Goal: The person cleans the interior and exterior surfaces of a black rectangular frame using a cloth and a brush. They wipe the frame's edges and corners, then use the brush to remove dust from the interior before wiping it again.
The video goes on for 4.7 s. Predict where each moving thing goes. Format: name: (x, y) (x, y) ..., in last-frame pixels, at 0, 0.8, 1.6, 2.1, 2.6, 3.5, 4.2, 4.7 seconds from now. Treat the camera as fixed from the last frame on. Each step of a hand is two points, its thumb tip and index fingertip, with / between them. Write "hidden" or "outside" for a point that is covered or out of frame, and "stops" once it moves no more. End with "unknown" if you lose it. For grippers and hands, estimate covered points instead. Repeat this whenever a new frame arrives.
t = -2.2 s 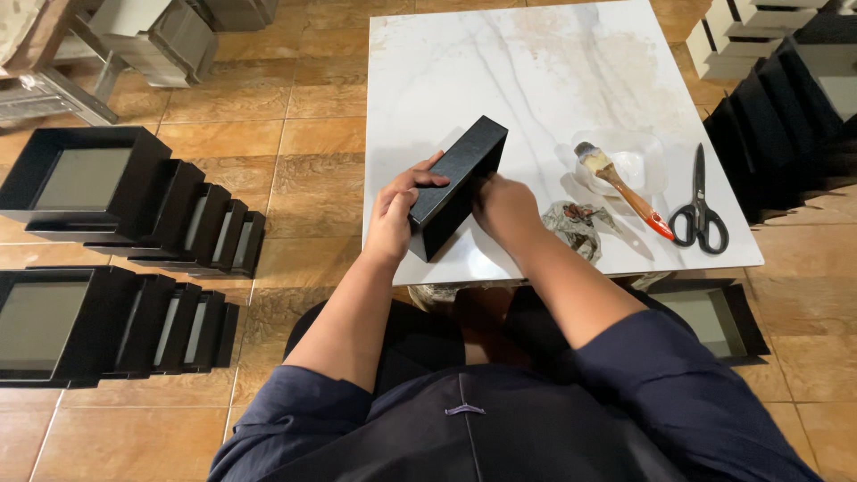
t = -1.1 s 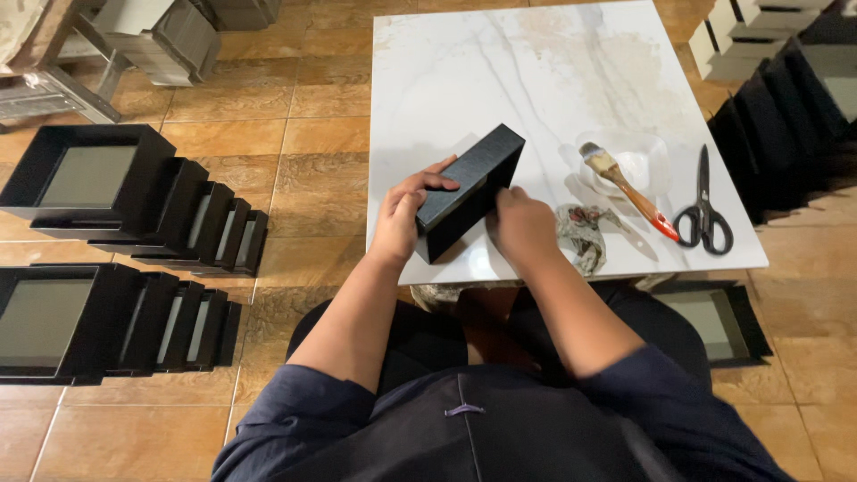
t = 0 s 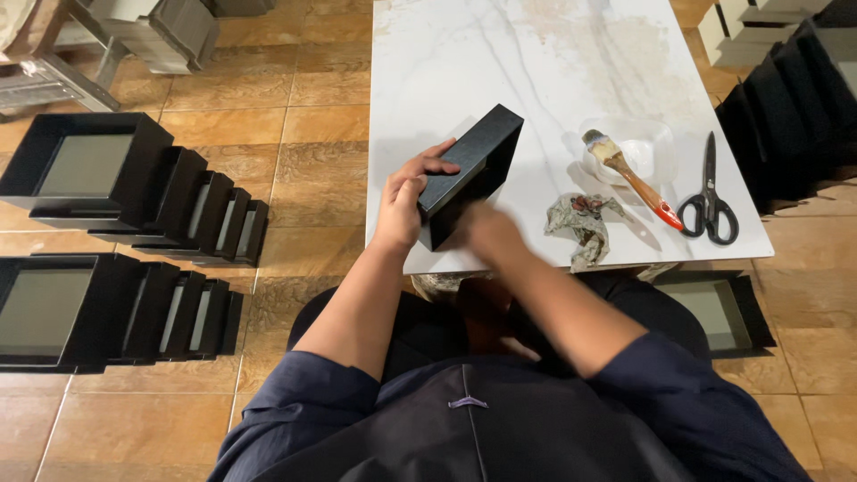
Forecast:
black rectangular box frame: (470, 174) (458, 171) (444, 183) (442, 186) (441, 184) (449, 179) (462, 170) (465, 170)
left hand: (425, 181)/(456, 174) (401, 207)/(435, 188) (383, 232)/(414, 214) (383, 236)/(413, 218) (382, 232)/(413, 214) (395, 215)/(428, 198) (414, 196)/(447, 180) (426, 183)/(457, 170)
right hand: (460, 234)/(461, 235) (442, 240)/(444, 247) (437, 251)/(443, 257) (445, 247)/(451, 256) (426, 249)/(436, 250) (448, 243)/(455, 242) (447, 241)/(448, 241) (481, 193)/(487, 195)

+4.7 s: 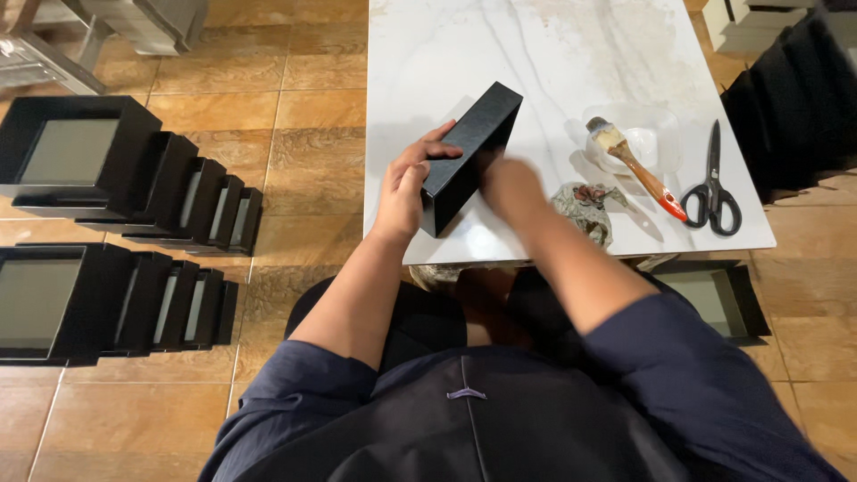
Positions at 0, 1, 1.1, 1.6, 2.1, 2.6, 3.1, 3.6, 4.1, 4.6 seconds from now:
small dark hand tool: hidden hidden hidden (452, 201) (465, 186) (491, 161) (494, 164) (458, 194) (449, 207) (461, 194)
right hand: (483, 180)/(489, 182) (495, 160)/(503, 163) (488, 162)/(491, 158) (453, 227)/(455, 227) (470, 208)/(471, 202) (487, 177)/(499, 173) (493, 179)/(506, 176) (449, 209)/(462, 208) (452, 219)/(456, 212) (472, 192)/(476, 192)

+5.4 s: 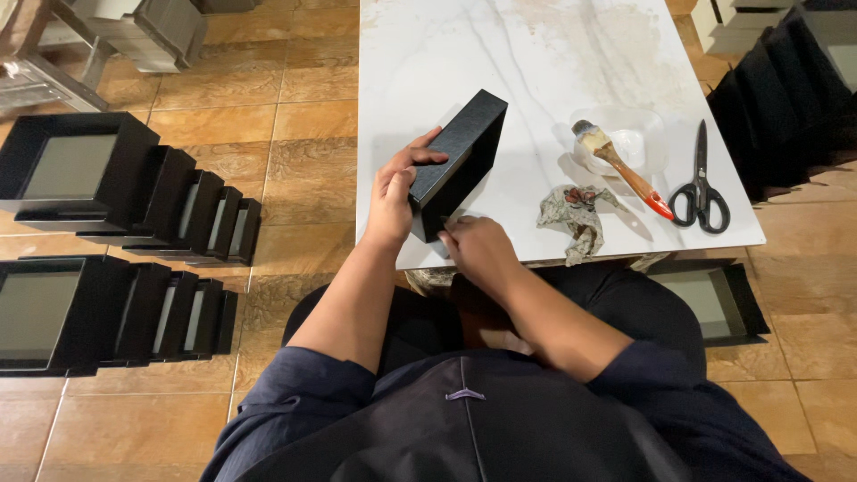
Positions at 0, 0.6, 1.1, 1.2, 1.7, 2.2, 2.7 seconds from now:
small dark hand tool: (449, 222) (453, 196) (439, 219) (454, 204) (450, 206) (447, 208) (477, 164)
right hand: (442, 234)/(445, 235) (463, 204)/(472, 203) (436, 234)/(441, 231) (459, 215)/(464, 212) (458, 234)/(458, 228) (451, 232)/(457, 234) (480, 183)/(489, 179)

